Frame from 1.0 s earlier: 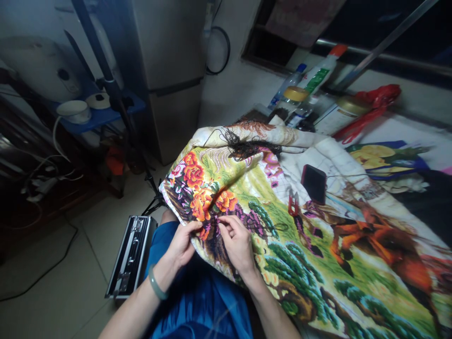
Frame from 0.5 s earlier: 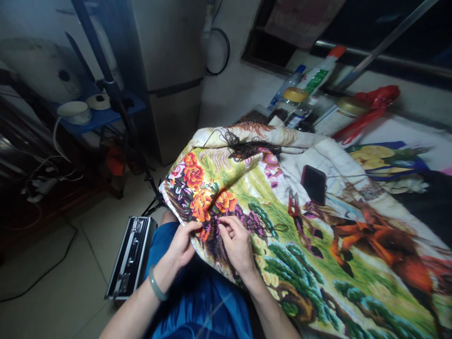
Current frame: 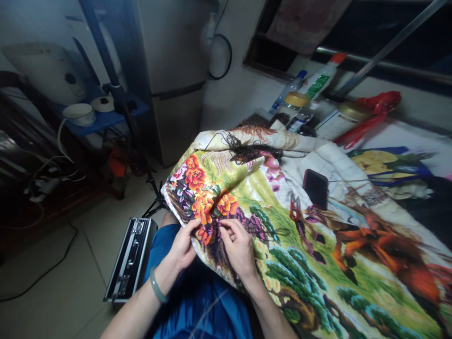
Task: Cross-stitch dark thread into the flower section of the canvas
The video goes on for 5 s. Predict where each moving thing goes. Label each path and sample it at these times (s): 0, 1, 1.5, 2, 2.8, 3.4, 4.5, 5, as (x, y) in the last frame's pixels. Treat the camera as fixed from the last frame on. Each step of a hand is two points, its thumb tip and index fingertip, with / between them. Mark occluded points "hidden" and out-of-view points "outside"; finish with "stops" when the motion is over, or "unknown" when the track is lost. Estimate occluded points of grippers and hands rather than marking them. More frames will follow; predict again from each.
printed cross-stitch canvas: (278, 216) (278, 216) (279, 202) (278, 213) stops
needle with dark thread: (218, 224) (218, 218) (251, 223) (232, 226) (212, 230) (212, 230) hidden (212, 231)
left hand: (203, 219)/(204, 215) (205, 222)/(204, 212) (209, 223)/(204, 209) (209, 224)/(205, 211) stops
right hand: (223, 225)/(217, 224) (222, 218)/(215, 219) (270, 211)/(266, 218) unknown

